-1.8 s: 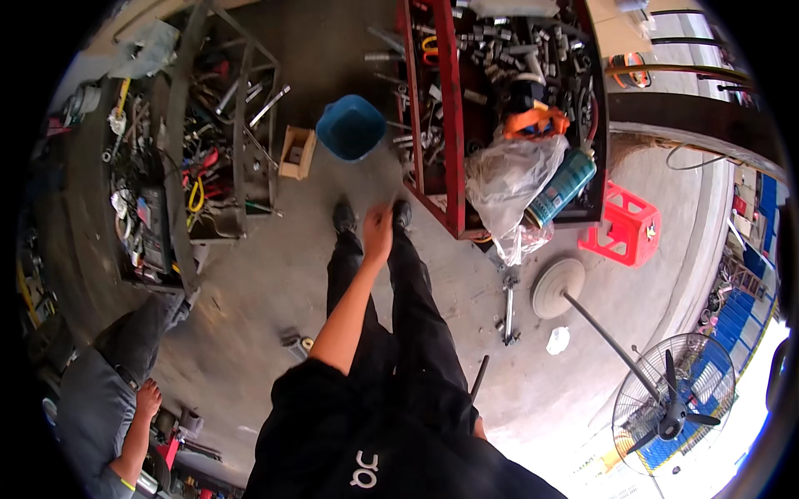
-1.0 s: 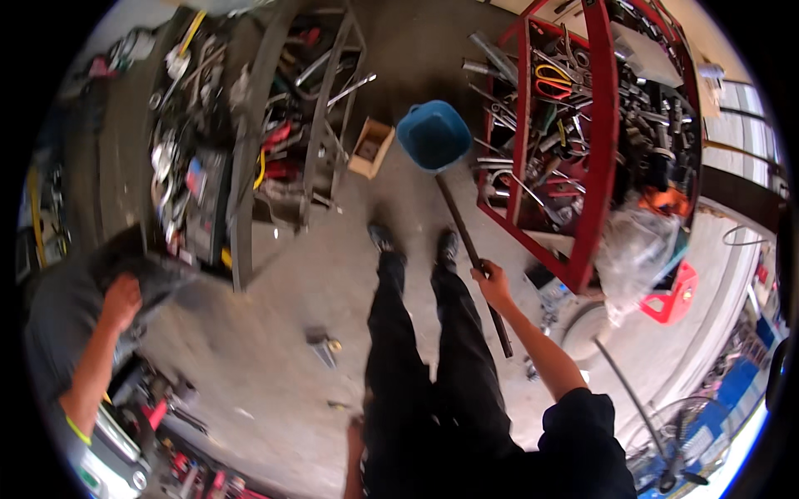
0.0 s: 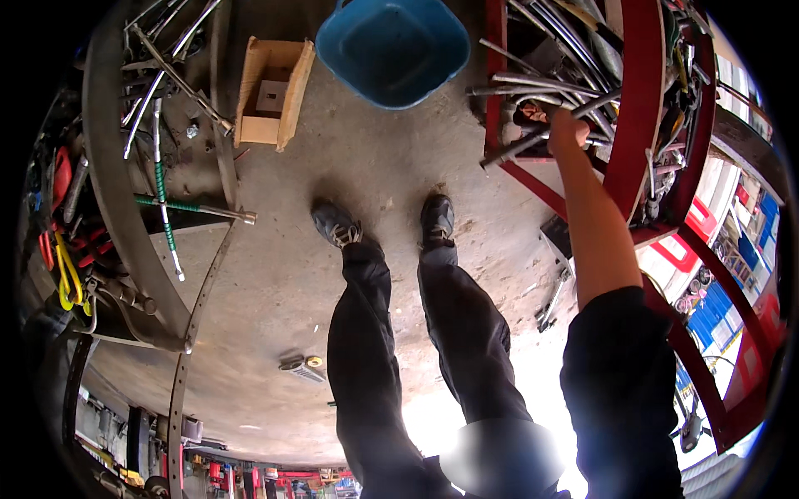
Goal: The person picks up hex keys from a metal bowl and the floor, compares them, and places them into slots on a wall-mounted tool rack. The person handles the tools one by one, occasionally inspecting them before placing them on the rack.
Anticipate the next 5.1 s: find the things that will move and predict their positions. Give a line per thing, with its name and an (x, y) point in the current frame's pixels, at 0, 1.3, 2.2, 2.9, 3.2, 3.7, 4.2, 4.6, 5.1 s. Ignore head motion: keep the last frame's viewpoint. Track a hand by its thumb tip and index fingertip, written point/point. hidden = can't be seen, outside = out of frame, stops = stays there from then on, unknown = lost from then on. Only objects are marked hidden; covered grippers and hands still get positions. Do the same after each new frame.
shiny silver hex key: hidden (429, 417) (330, 473) (187, 443) (82, 406) (42, 258) (54, 253) (61, 250) (61, 250)
left hand: (405, 455)/(402, 450) (444, 473)/(427, 465) outside outside (220, 474)/(214, 466) (263, 493)/(262, 485) outside outside (254, 495)/(255, 487)
right hand: (562, 110)/(564, 118) (608, 300)/(610, 275) outside outside unknown

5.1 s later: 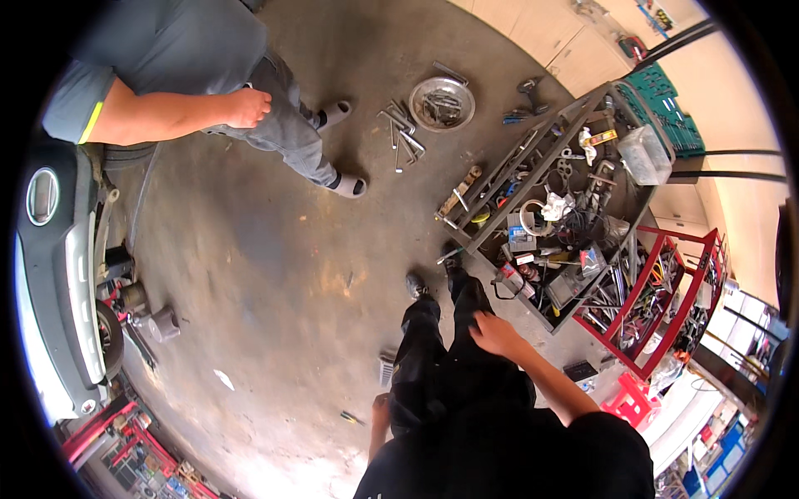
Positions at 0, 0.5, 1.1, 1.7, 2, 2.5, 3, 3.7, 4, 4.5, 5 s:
left hand: (389, 397)/(391, 393) (368, 361)/(365, 355) (393, 361)/(392, 357) (343, 327)/(344, 325) (312, 283)/(311, 289) (312, 202)/(313, 197) (314, 168)/(315, 171) (347, 112)/(346, 116) (391, 81)/(391, 85) stops
right hand: (469, 328)/(474, 320) (542, 390)/(531, 384) (505, 354)/(494, 365) (460, 337)/(466, 330) (440, 316)/(450, 310) (411, 217)/(419, 217) (431, 187)/(432, 192) (480, 130)/(481, 142) (506, 121)/(505, 134) (517, 132)/(514, 142) (520, 126)/(517, 133)

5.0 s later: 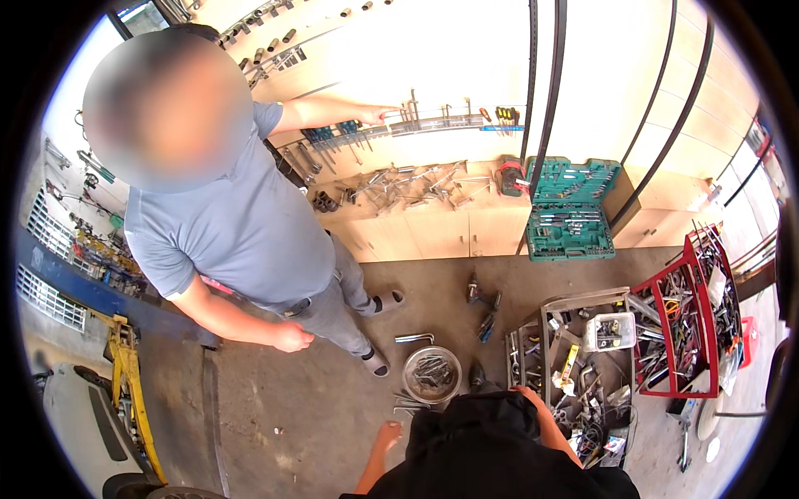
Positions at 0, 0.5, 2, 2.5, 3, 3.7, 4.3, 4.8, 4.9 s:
left hand: (400, 425)/(402, 424) (404, 420)/(407, 423) (411, 423)/(413, 425) (410, 425)/(412, 425) (410, 432)/(411, 432) (381, 462)/(383, 465) outside (385, 462)/(390, 462) (381, 458)/(386, 459)
right hand: (507, 392)/(509, 390) (512, 390)/(512, 388) (514, 393)/(515, 390) (513, 395)/(513, 391) (511, 402)/(513, 402) (489, 453)/(494, 449) (503, 453)/(504, 450) (516, 453)/(517, 452) (513, 455)/(514, 454)

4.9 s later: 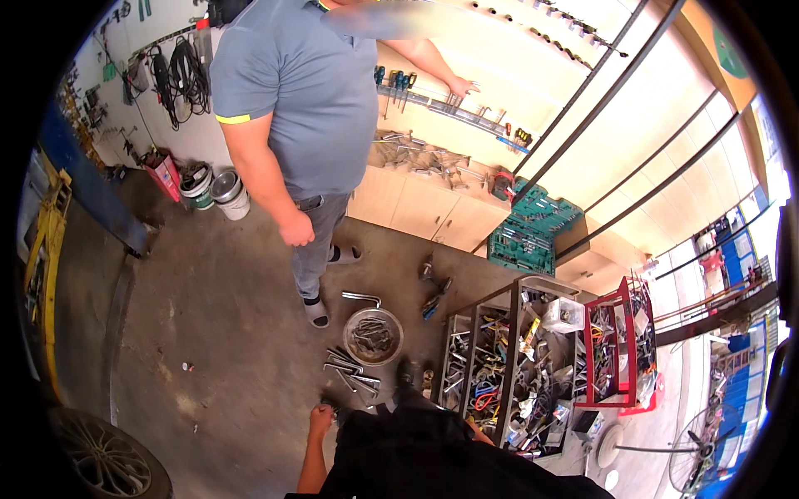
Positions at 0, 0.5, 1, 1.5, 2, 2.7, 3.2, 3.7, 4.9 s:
left hand: (327, 407)/(330, 409) (318, 428)/(319, 431) (313, 424)/(315, 425) (312, 431)/(313, 431) (311, 425)/(314, 426) (316, 439)/(318, 439) (339, 454)/(341, 453) (348, 462)/(347, 461) (392, 435)/(392, 432)
right hand: (459, 421)/(457, 422) (449, 417)/(447, 418) (439, 417)/(437, 419) (435, 425)/(433, 427) (438, 426)/(436, 427) (453, 439)/(449, 439) (471, 429)/(468, 430) (452, 404)/(451, 408) (384, 388)/(386, 383)

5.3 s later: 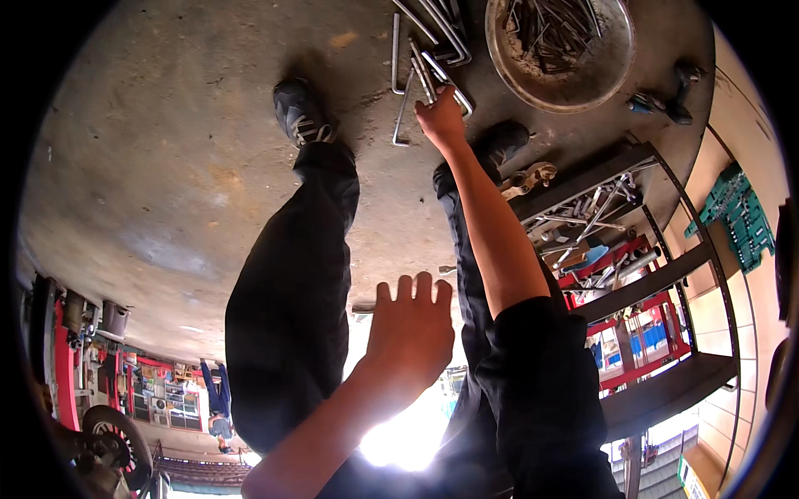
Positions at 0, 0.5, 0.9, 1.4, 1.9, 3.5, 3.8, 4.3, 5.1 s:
shiny silver hex key: (402, 111) (402, 111) (393, 104) (389, 144) (465, 303) outside outside hidden hidden
left hand: (442, 322)/(434, 290) (452, 319)/(441, 288) (408, 319)/(406, 296) (437, 291)/(430, 275) (455, 278)/(442, 274) unknown
right hand: (417, 103)/(439, 93) (390, 89)/(407, 83) (381, 116)/(401, 114) (385, 135)/(394, 136) (504, 347)/(485, 330) outside outside unknown

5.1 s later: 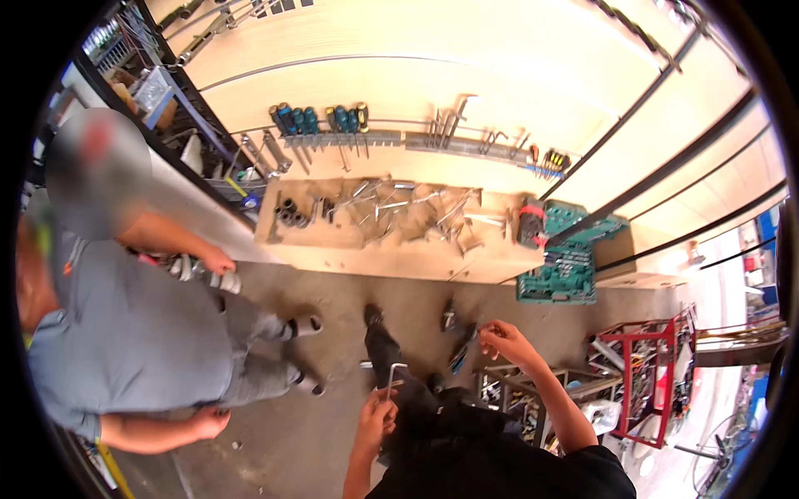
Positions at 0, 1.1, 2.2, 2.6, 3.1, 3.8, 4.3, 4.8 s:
shiny silver hex key: (391, 380) (372, 267) (354, 171) (352, 194) (335, 194) (359, 214) (421, 263) (446, 251)
long dull gray hex key: hidden (447, 127) (413, 168) (411, 176) (404, 173) (419, 165) (384, 141) (363, 149)
left hand: (388, 400)/(394, 392) (367, 279)/(372, 284) (364, 190)/(383, 208) (374, 210)/(382, 217) (361, 204)/(370, 218) (379, 211)/(381, 239) (434, 267)/(424, 239) (435, 247)/(424, 221)
right hand: (481, 332)/(477, 331) (451, 129)/(446, 134) (480, 143)/(463, 158) (466, 125)/(439, 137) (469, 119)/(443, 143) (464, 108)/(442, 139) (347, 85)/(368, 126) (306, 92)/(311, 131)

